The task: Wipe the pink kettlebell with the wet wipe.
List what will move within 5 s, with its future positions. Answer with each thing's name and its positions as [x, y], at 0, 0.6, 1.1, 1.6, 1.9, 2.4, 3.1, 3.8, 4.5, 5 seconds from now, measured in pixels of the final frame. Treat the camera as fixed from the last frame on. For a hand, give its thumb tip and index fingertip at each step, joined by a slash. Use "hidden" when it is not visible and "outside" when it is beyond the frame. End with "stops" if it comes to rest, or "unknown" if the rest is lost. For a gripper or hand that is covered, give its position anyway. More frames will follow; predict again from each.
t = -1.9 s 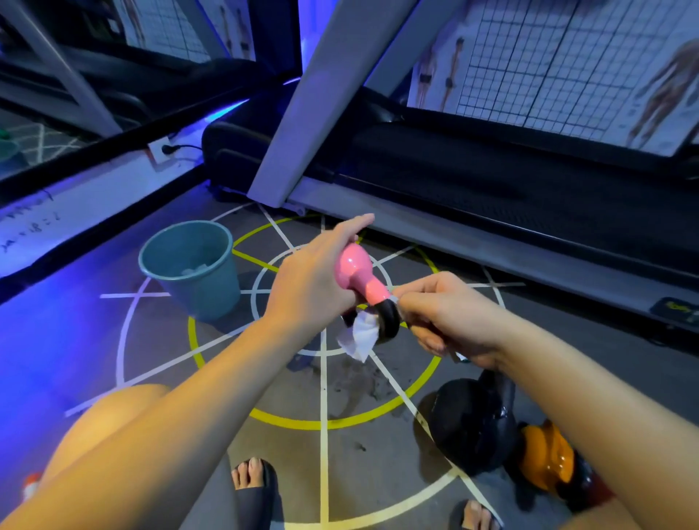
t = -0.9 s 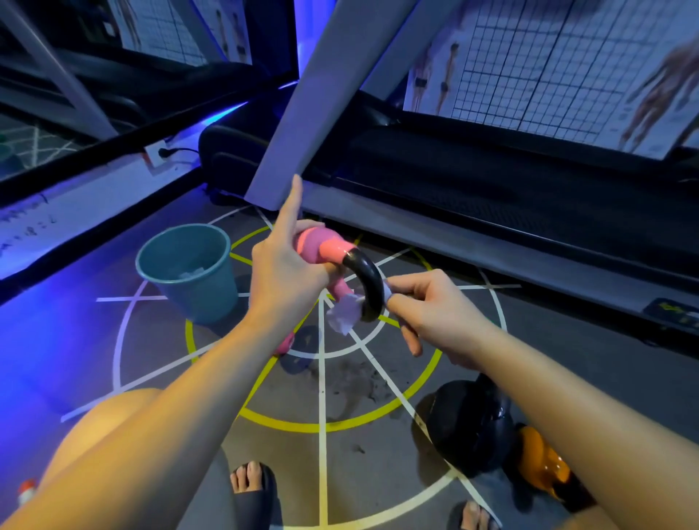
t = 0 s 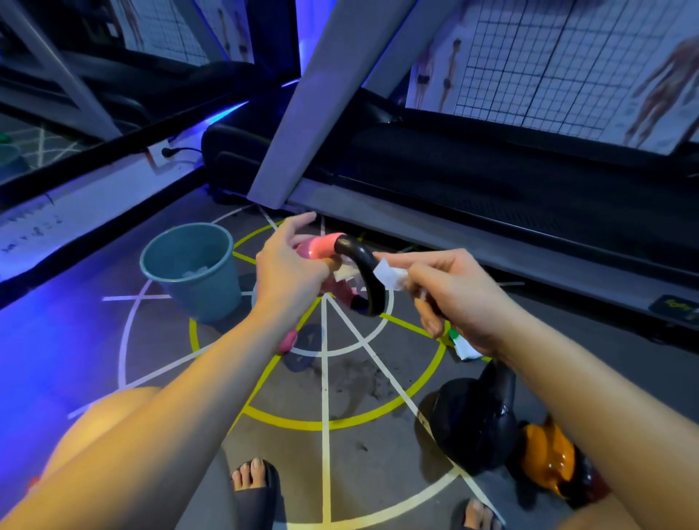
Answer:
small pink kettlebell with black handle: [339, 268] [323, 244] [330, 249] [348, 253] [350, 260] [350, 279] [366, 270] [356, 278] [366, 278] [348, 268]
white wet wipe: [387, 274] [361, 236] [368, 233] [369, 266] [379, 255] [383, 267] [413, 300] [395, 287] [402, 290] [406, 292]
left hand: [335, 266]/[319, 219] [330, 222]/[348, 238] [335, 231]/[346, 245] [367, 237]/[354, 245] [368, 247]/[369, 257] [369, 271]/[372, 270] [392, 290]/[374, 267] [370, 305]/[353, 248] [354, 306]/[360, 243] [360, 290]/[334, 241]
right hand: [409, 275]/[374, 266] [390, 266]/[368, 233] [362, 253]/[389, 204] [371, 251]/[374, 235] [365, 243]/[375, 229] [373, 267]/[364, 262] [390, 283]/[380, 262] [367, 297]/[358, 272] [383, 306]/[392, 303] [387, 285]/[396, 238]

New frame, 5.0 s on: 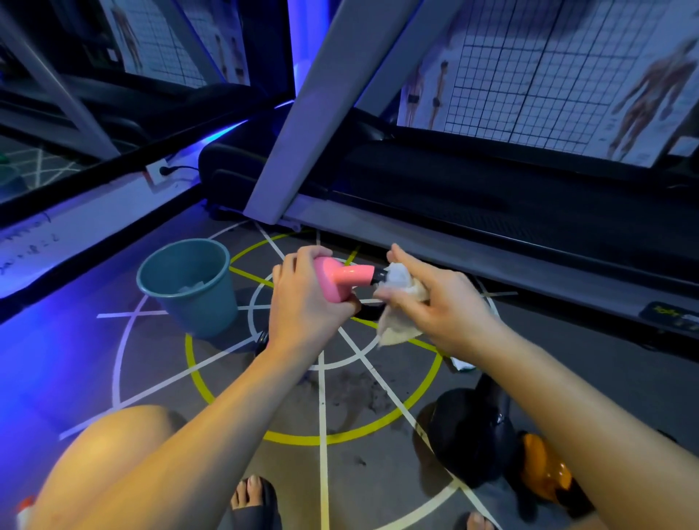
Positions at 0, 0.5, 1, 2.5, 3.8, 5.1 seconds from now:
small pink kettlebell with black handle: [342, 279] [347, 295] [350, 297] [322, 263] [331, 278] [331, 353]
white wet wipe: [399, 301] [381, 314] [373, 302] [372, 259] [365, 257] [333, 314]
left hand: [354, 300]/[328, 253] [352, 323]/[344, 266] [358, 327]/[347, 268] [341, 267]/[316, 261] [347, 269]/[356, 274] [265, 311]/[264, 300]
right hand: [380, 294]/[387, 249] [367, 289]/[362, 261] [366, 314]/[371, 308] [371, 275]/[369, 233] [347, 281]/[353, 268] [335, 321]/[315, 317]

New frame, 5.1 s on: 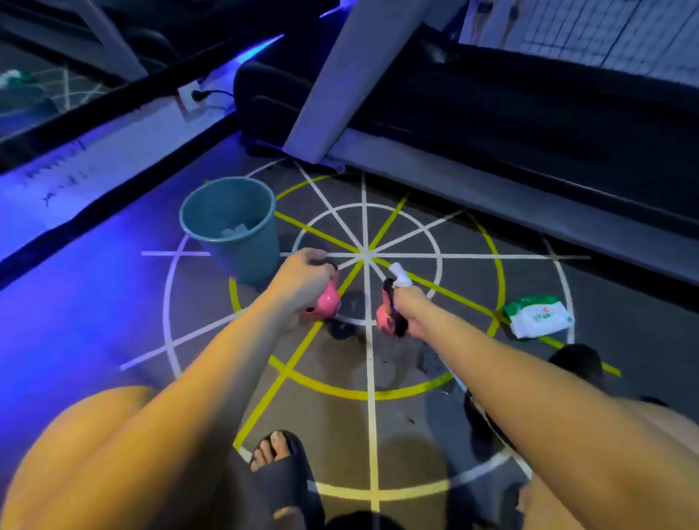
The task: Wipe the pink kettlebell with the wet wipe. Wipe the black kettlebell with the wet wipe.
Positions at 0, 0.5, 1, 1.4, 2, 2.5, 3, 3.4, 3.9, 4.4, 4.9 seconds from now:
small pink kettlebell with black handle: [388, 314] [358, 315] stops
white wet wipe: [400, 275] [370, 282] [372, 274] [438, 261] [607, 349] [619, 386] [584, 463] [584, 463] [595, 464] [605, 465] [615, 465]
large black kettlebell: [486, 426] [486, 426] [486, 426] [486, 426] [486, 426] [584, 419] [578, 410] [576, 408] [567, 401] [536, 421] [539, 433]
left hand: [333, 272]/[330, 257] [309, 250]/[320, 239] [320, 245]/[327, 235] [425, 249]/[416, 250] [601, 339]/[592, 348] [572, 461]/[530, 421] [573, 455]/[550, 437] [571, 453]/[548, 433] [566, 447]/[530, 394] [485, 399]/[494, 381] [492, 397]/[492, 358]
right hand: [404, 284]/[382, 278] [370, 272]/[357, 293] [361, 262]/[358, 276] [451, 275]/[445, 290] [624, 355]/[613, 331] [640, 395]/[631, 388] [603, 368]/[577, 336] [600, 368]/[580, 336] [589, 368]/[570, 342] [579, 442]/[595, 436] [635, 480]/[647, 476]

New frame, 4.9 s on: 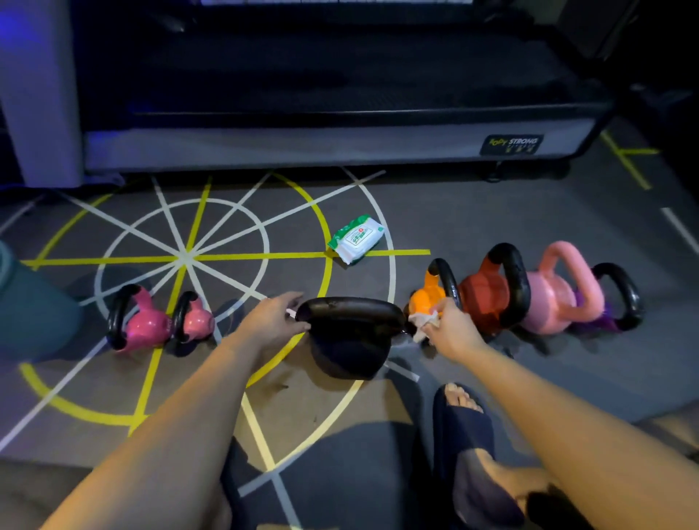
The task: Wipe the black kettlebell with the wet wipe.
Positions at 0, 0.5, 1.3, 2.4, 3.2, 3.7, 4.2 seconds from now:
white wet wipe: [424, 322] [396, 342] [398, 332] [405, 317] [378, 295] [388, 295] [366, 296]
right hand: [427, 326]/[435, 318] [397, 339]/[396, 332] [408, 328]/[407, 311] [411, 330]/[408, 306] [395, 321]/[384, 288] [400, 321]/[398, 295] [374, 326]/[361, 297]

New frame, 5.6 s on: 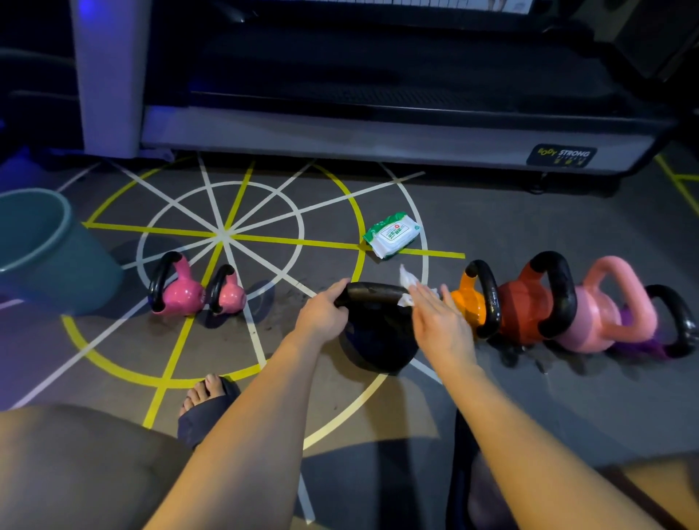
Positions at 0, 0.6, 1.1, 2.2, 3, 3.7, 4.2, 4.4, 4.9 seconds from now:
white wet wipe: [411, 285] [374, 282] [402, 283] [357, 284] [341, 297] [329, 307] [357, 275] [328, 298] [325, 305]
large black kettlebell: [379, 325] [362, 329] [377, 325] [365, 329] [359, 332] [360, 338] [374, 323] [379, 332] [370, 326]
left hand: [340, 307]/[351, 277] [332, 311]/[349, 277] [333, 313]/[348, 277] [332, 335]/[326, 298] [281, 351]/[292, 320] [318, 343]/[323, 320] [375, 338]/[350, 333] [374, 336]/[341, 327] [361, 360]/[358, 328]
right hand: [417, 309]/[414, 286] [363, 304]/[357, 280] [421, 318]/[413, 291] [375, 296]/[366, 281] [329, 308]/[328, 317] [353, 305]/[343, 308] [384, 282]/[371, 277] [338, 288]/[327, 288] [323, 298]/[331, 292]

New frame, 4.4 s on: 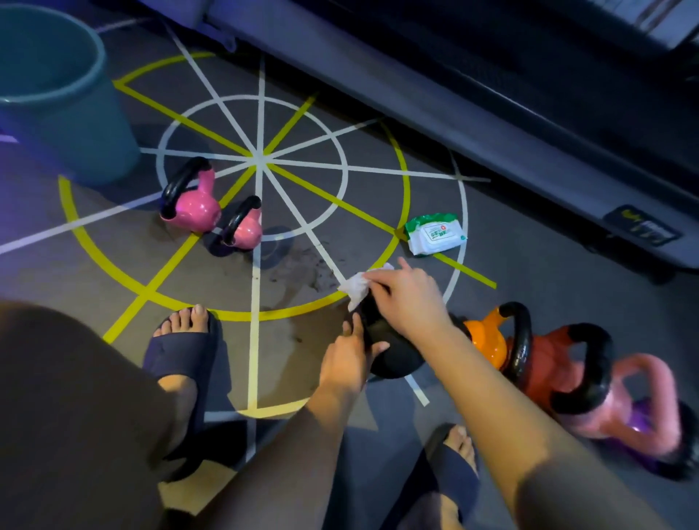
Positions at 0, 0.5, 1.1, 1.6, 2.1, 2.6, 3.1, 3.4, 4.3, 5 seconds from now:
white wet wipe: [359, 286] [347, 287] [354, 296] [429, 311] [469, 329] [460, 353] [468, 325] [466, 324] [410, 394] [406, 370]
large black kettlebell: [393, 339] [388, 331] [391, 337] [397, 339] [405, 339] [412, 337] [413, 335] [411, 331] [398, 344] [397, 355]
left hand: [385, 340]/[352, 314] [363, 360]/[372, 325] [350, 367]/[373, 324] [350, 366]/[370, 328] [369, 347]/[358, 332] [407, 343]/[370, 339] [405, 347]/[354, 320] [427, 336]/[348, 317] [393, 352]/[383, 303] [350, 349]/[377, 322]
right hand: [375, 281]/[362, 275] [350, 279]/[358, 276] [363, 284]/[358, 285] [446, 328]/[438, 314] [479, 341]/[472, 333] [472, 359]/[468, 346] [482, 332]/[475, 327] [465, 328]/[455, 324] [415, 386]/[406, 381] [404, 368]/[397, 360]

